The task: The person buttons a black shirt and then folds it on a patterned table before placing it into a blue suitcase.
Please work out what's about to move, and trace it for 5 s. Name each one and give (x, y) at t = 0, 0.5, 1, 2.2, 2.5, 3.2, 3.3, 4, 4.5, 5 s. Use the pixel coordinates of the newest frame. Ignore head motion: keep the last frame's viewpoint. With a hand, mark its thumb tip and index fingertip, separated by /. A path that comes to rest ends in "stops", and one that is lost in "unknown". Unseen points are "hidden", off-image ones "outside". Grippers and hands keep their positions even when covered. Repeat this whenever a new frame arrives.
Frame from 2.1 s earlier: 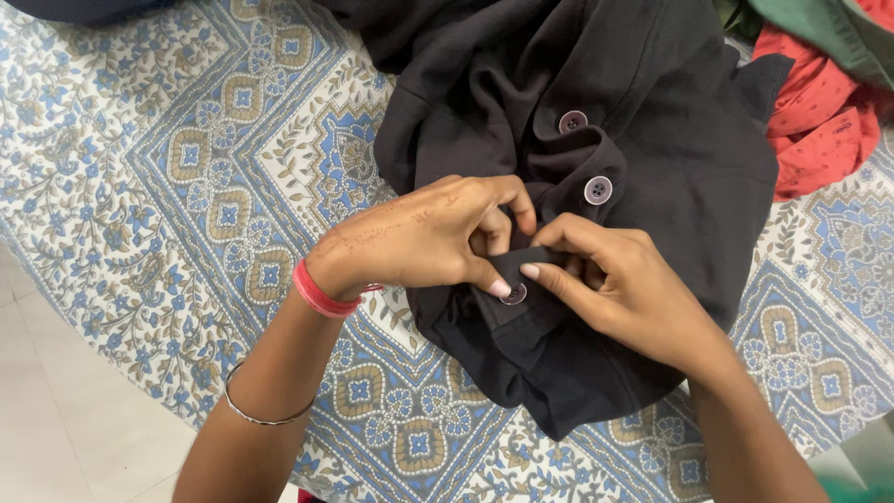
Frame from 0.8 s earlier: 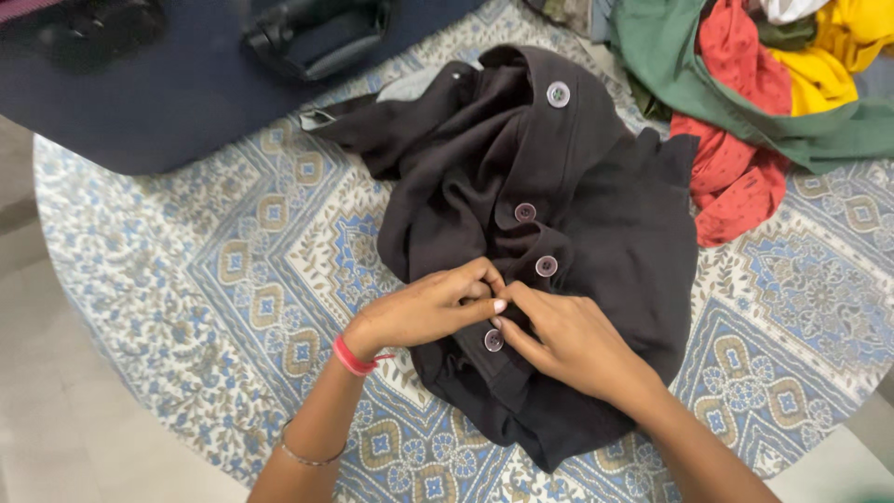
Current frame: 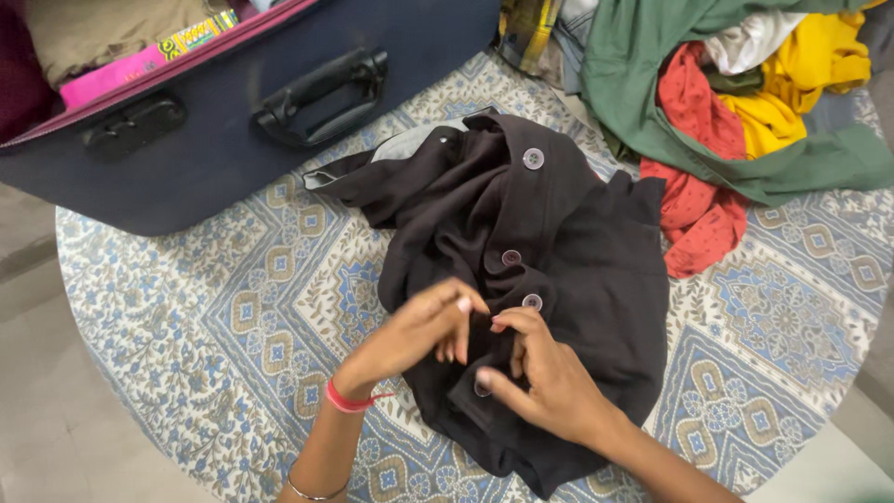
black hooded button-up shirt: (524, 286) (511, 284) (528, 252) (542, 214) (532, 218) (495, 239) (512, 235) (495, 219) (484, 245) (475, 252)
left hand: (463, 302)/(479, 312) (370, 234)/(367, 229) (296, 219)/(301, 207) (423, 126)/(415, 137) (459, 129)/(445, 82) (143, 150)/(135, 116) (183, 133)/(146, 68) (466, 305)/(484, 282) (189, 256)/(239, 263) (352, 308)/(346, 285)
right hand: (480, 386)/(496, 320) (489, 428)/(470, 360) (742, 265)/(731, 249) (630, 255)/(641, 233) (676, 214)/(688, 198) (813, 207)/(795, 194) (792, 177)/(778, 163) (699, 250)/(707, 234) (774, 193)/(810, 185) (607, 342)/(639, 290)

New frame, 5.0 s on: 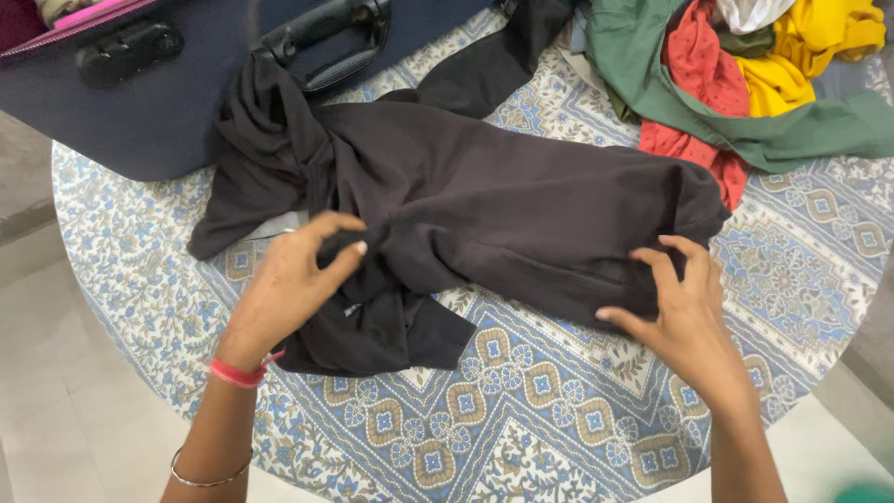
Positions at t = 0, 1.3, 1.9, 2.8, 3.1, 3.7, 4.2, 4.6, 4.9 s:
black hooded button-up shirt: (482, 210) (455, 287) (491, 269) (495, 253) (495, 228) (499, 225) (502, 234) (513, 219) (515, 203)
left hand: (358, 256)/(352, 235) (246, 278)/(230, 331) (315, 6)/(306, 19) (445, 141)/(418, 110) outside (375, 11)/(357, 13) (426, 133)/(417, 47) (363, 46)/(334, 43) (333, 25)/outside
right hand: (607, 307)/(642, 255) (681, 202)/(684, 181) (772, 175)/(776, 167) (703, 232)/(749, 228) (756, 198)/(759, 205) (747, 143)/(794, 91) (817, 114)/(845, 95) outside outside

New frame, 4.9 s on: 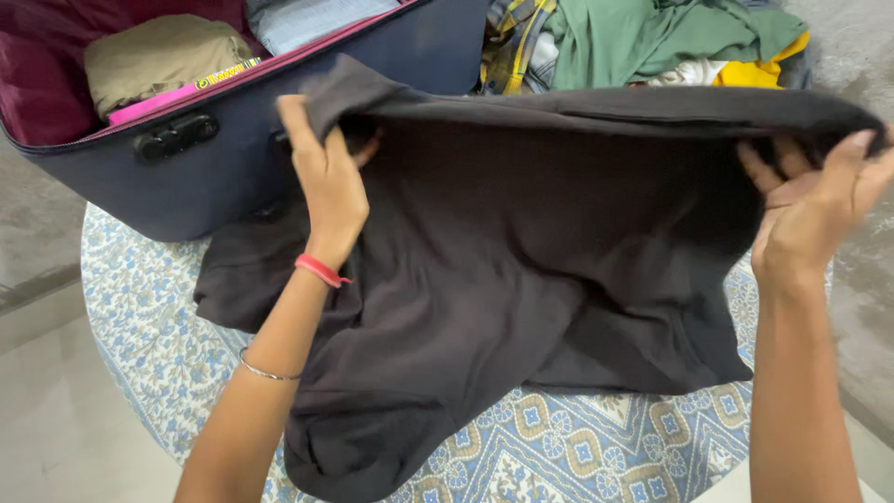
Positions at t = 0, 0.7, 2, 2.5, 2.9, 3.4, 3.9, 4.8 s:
black hooded button-up shirt: (496, 258) (489, 245) (491, 257) (497, 260) (519, 283) (511, 291) (483, 300) (451, 300)
left hand: (334, 120)/(321, 90) (327, 76)/(274, 21) (477, 383)/(484, 347) (486, 386)/(482, 335) (468, 434)/(503, 390) (468, 426)/(469, 376) (247, 329)/(230, 323) (364, 415)/(340, 373)
right hand: (858, 148)/(877, 115) outside (688, 336)/(715, 314) (782, 324)/(797, 332) (837, 365)/(852, 364) (599, 327)/(603, 304) (375, 398)/(373, 354) (331, 346)/(346, 304)

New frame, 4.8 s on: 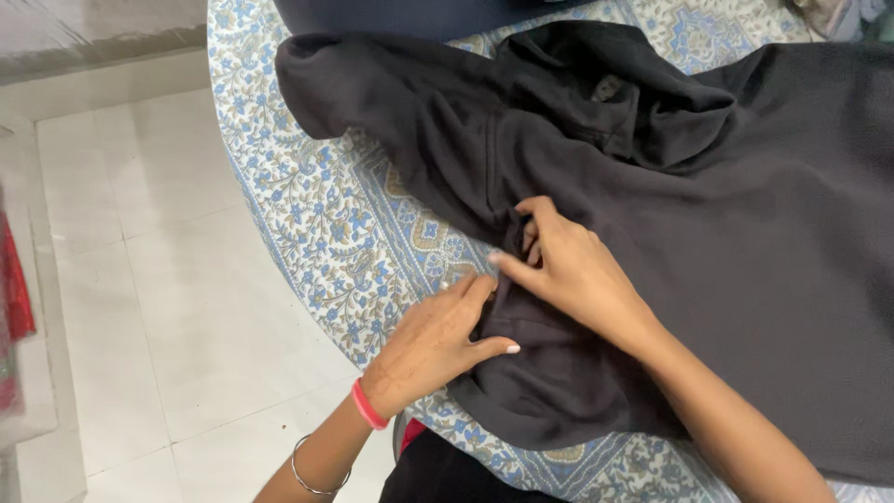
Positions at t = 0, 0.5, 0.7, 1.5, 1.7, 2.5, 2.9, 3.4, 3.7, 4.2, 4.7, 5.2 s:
black hooded button-up shirt: (684, 251) (655, 262) (657, 267) (652, 266) (642, 264) (653, 278) (714, 291) (658, 252) (651, 253) (661, 258) (674, 170) (661, 167)
left hand: (522, 347)/(491, 285) (413, 376)/(398, 378) (465, 349)/(436, 317) (470, 277)/(447, 277) (429, 270)/(426, 271) (409, 290)/(393, 272) (478, 201)/(455, 171) (504, 83)/(500, 72) (537, 100)/(524, 74) (549, 126)/(528, 98) (492, 43)/(482, 46) (509, 55)/(473, 42)
right hand: (495, 254)/(522, 208) (468, 253)/(479, 228) (481, 271)/(487, 239) (474, 403)/(464, 362) (470, 423)/(458, 412) outside/(462, 482) (604, 156)/(618, 134) (558, 93)/(579, 62) outside (716, 149)/(770, 136) outside outside

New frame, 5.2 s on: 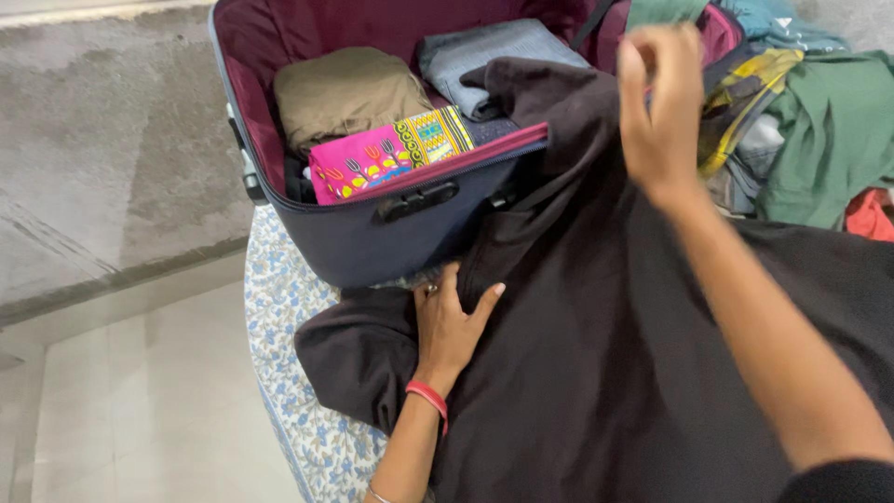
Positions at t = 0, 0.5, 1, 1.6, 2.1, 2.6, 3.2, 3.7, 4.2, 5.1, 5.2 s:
black hooded button-up shirt: (629, 377) (636, 409) (649, 439) (648, 404) (648, 409) (671, 442) (652, 419) (698, 446) (701, 458) (692, 476) (688, 472)
left hand: (488, 279)/(457, 266) (439, 278)/(424, 276) (482, 335)/(461, 310) outside outside outside/(816, 496) (646, 419)/(643, 352) (582, 350)/(572, 293) (595, 453)/(605, 392) (370, 407)/(336, 380) (336, 363)/(271, 359)
right hand: (631, 59)/(628, 61) (654, 335)/(652, 290) outside outside outside (885, 346)/outside outside (846, 365)/(871, 321) (723, 484)/(732, 414) outside/(796, 439) (728, 501)/(727, 426)

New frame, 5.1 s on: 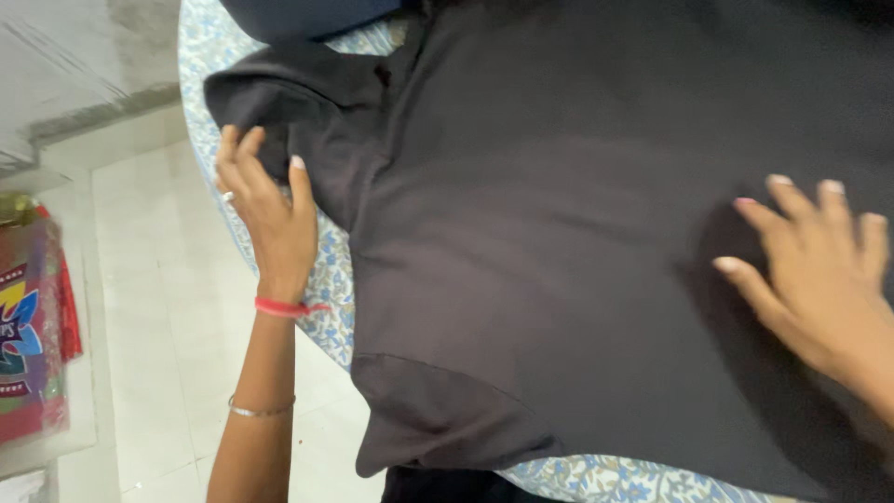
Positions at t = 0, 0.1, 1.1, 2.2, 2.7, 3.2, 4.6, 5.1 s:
black hooded button-up shirt: (615, 224) (610, 220) (556, 183) (555, 173) (567, 180) (548, 174) (559, 177) (577, 210)
left hand: (295, 164)/(256, 132) (265, 128)/(191, 109) (156, 73)/(147, 72) (164, 72)/(153, 73) (197, 126)/(257, 148) (188, 122)/(203, 97) (499, 211)/(499, 132) (405, 158)/(391, 115)
right hand: (724, 268)/(753, 202) (655, 255)/(670, 184) (335, 90)/(339, 89) (334, 187)/(332, 155) (350, 129)/(354, 117) (328, 166)/(320, 147) (529, 51)/(482, 88) (522, 161)/(547, 150)

